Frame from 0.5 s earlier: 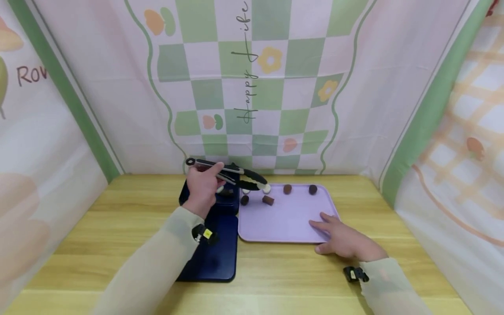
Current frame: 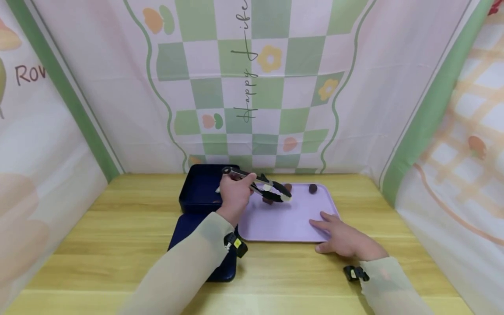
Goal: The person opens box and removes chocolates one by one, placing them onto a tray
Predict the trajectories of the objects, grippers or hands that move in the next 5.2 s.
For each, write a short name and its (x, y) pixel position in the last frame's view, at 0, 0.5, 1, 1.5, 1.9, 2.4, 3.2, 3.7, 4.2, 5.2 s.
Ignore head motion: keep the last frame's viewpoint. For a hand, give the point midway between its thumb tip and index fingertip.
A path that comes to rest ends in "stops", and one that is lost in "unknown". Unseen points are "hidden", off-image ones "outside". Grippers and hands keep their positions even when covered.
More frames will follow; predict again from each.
black and steel tongs: (258, 184) (269, 187) (270, 181) (254, 165) (218, 156) (193, 161) (195, 169) (197, 170) (196, 170) (188, 170)
white oval chocolate: (218, 189) (218, 189) (218, 189) (218, 189) (218, 189) (218, 189) (218, 189) (218, 189) (218, 189) (207, 188)
left hand: (259, 173) (271, 176) (272, 175) (252, 159) (216, 148) (196, 154) (198, 162) (200, 164) (199, 163) (194, 163)

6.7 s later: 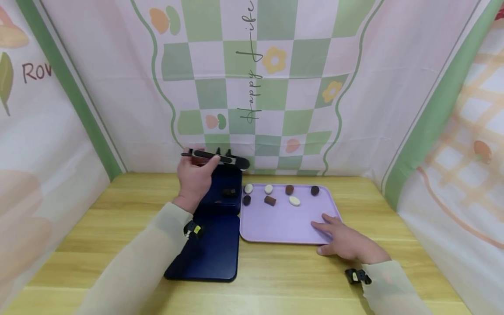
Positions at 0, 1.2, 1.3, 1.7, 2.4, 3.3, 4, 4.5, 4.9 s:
black and steel tongs: (219, 159) (302, 201) (303, 202) (306, 206) (295, 189) (212, 168) (212, 171) (210, 172) (192, 171)
brown oval chocolate: hidden hidden hidden hidden hidden hidden hidden (217, 198) (227, 194)
left hand: (222, 153) (314, 202) (316, 204) (320, 206) (304, 183) (222, 160) (224, 168) (218, 165) (195, 160)

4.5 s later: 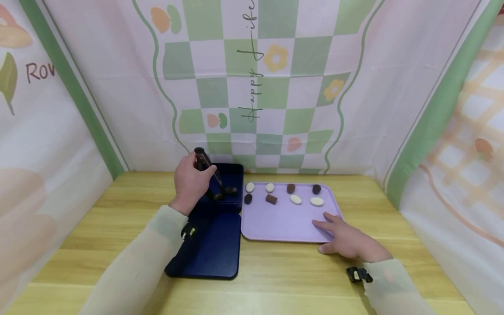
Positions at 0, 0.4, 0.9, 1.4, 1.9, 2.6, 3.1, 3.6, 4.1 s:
black and steel tongs: (211, 171) (193, 170) (207, 173) (206, 176) (199, 174) (220, 176) (243, 190) (248, 190) (249, 193)
brown oval chocolate: (218, 197) (228, 192) (226, 193) (230, 192) (234, 191) (249, 200) (252, 212) stops
left hand: (219, 164) (196, 159) (210, 165) (210, 167) (197, 163) (223, 166) (254, 180) (260, 183) (258, 185)

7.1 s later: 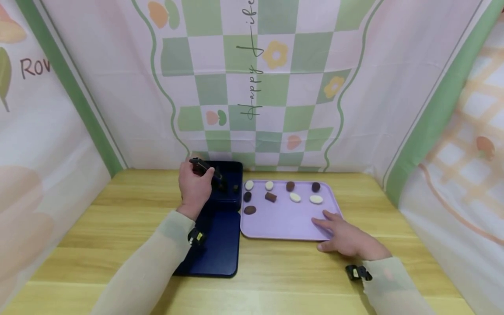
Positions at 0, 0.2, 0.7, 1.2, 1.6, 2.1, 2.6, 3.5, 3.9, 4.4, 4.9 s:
black and steel tongs: (211, 172) (210, 173) (194, 172) (200, 169) (226, 174) (253, 192) (260, 202) (235, 172) (214, 165) (214, 173) (218, 178)
dark triangular chocolate: (221, 186) (221, 187) hidden hidden hidden (272, 200) (274, 209) stops
left hand: (219, 165) (218, 165) (193, 162) (198, 160) (228, 167) (256, 185) (266, 197) (239, 168) (217, 161) (216, 167) (221, 172)

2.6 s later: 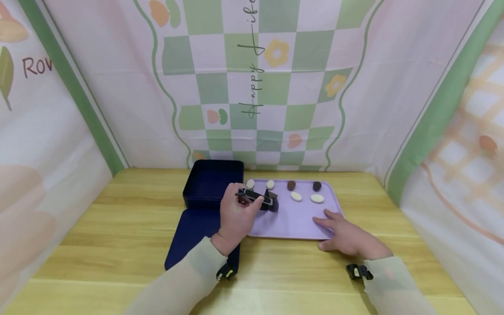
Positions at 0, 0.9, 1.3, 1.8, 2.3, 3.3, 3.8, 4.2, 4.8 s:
black and steel tongs: (260, 200) (235, 170) (215, 163) (214, 171) (219, 176) (212, 177) (197, 169) (211, 170) (257, 181)
dark square chocolate: (236, 186) (236, 186) (236, 186) (236, 186) (232, 186) (225, 187) hidden hidden hidden
left hand: (267, 195) (239, 167) (218, 159) (217, 166) (222, 170) (218, 171) (199, 162) (210, 161) (256, 171)

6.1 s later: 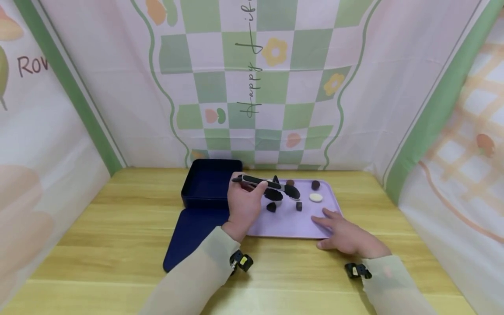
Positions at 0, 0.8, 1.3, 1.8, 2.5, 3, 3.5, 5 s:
black and steel tongs: (268, 186) (190, 162) (149, 178) (147, 188) (147, 200) (151, 209) stops
left hand: (268, 180) (195, 163) (157, 176) (149, 185) (154, 207) (157, 221) (157, 222) unknown

